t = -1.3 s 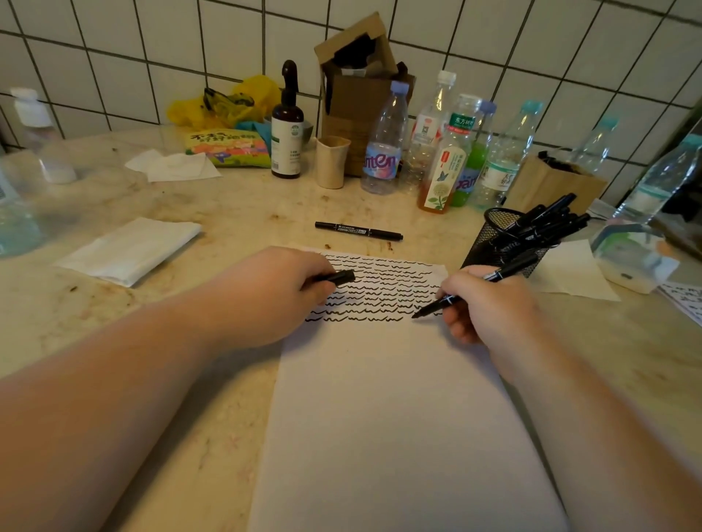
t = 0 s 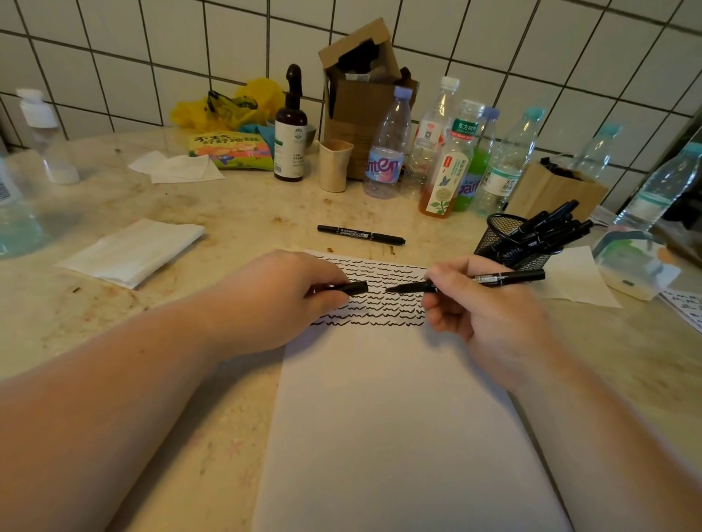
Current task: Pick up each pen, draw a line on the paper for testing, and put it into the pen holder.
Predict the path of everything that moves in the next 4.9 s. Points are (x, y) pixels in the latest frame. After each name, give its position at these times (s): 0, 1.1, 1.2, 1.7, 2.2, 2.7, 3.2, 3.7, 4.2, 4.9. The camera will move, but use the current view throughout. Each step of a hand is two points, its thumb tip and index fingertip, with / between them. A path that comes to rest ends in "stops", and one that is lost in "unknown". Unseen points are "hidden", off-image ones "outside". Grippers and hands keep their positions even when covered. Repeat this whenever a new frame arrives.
black marker pen: (466, 282) (419, 285) (460, 249) (546, 213) hidden hidden hidden hidden hidden hidden
black marker pen: (361, 235) (361, 235) (361, 235) (361, 235) (361, 235) (362, 236) (420, 274) (489, 285) (489, 293) (492, 291)
black pen cap: (347, 289) (367, 291) (403, 252) (514, 228) hidden hidden hidden hidden hidden hidden
black pen cap: (328, 229) (328, 229) (328, 229) (328, 229) (328, 229) (336, 225) (365, 288) (356, 287) (345, 279) (344, 287)
left hand: (348, 291)/(351, 293) (360, 294)/(356, 300) (357, 285)/(362, 269) (353, 283)/(359, 274) (354, 283)/(359, 277) (355, 283)/(358, 281) (375, 302)/(385, 298) (360, 278)/(353, 320) (350, 277)/(343, 295) (351, 284)/(341, 295)
right hand: (431, 267)/(425, 278) (411, 277)/(405, 281) (451, 240)/(439, 244) (546, 202)/(545, 187) (400, 205)/(396, 201) (378, 243)/(371, 238) (392, 279)/(389, 279) (456, 275)/(452, 284) (467, 292)/(460, 300) (468, 290)/(466, 302)

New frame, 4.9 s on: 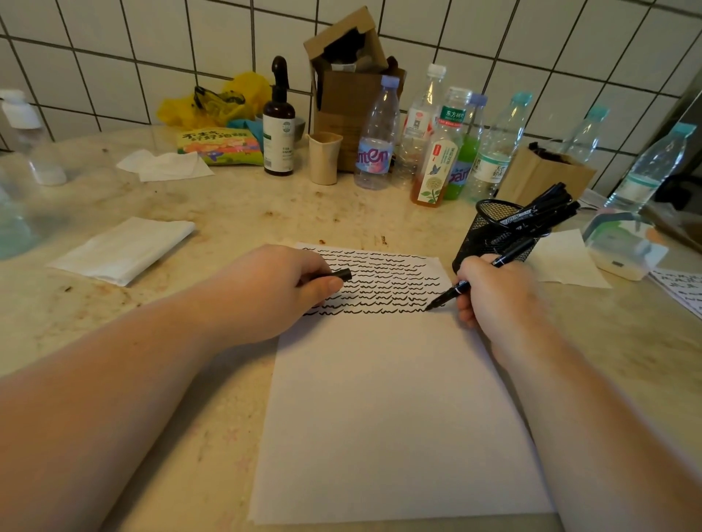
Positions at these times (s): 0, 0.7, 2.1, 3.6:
black marker pen: (480, 275) (446, 265) (545, 186) hidden
black pen cap: (335, 276) (342, 277) (498, 194) hidden
black mesh pen holder: (493, 236) (493, 236) (493, 236) (384, 240)
left hand: (342, 274)/(333, 285) (343, 278)/(345, 282) (333, 275)/(340, 267) (329, 274)/(338, 268)
right hand: (458, 276)/(456, 287) (436, 254)/(419, 262) (551, 167)/(531, 170) (359, 238)/(400, 212)

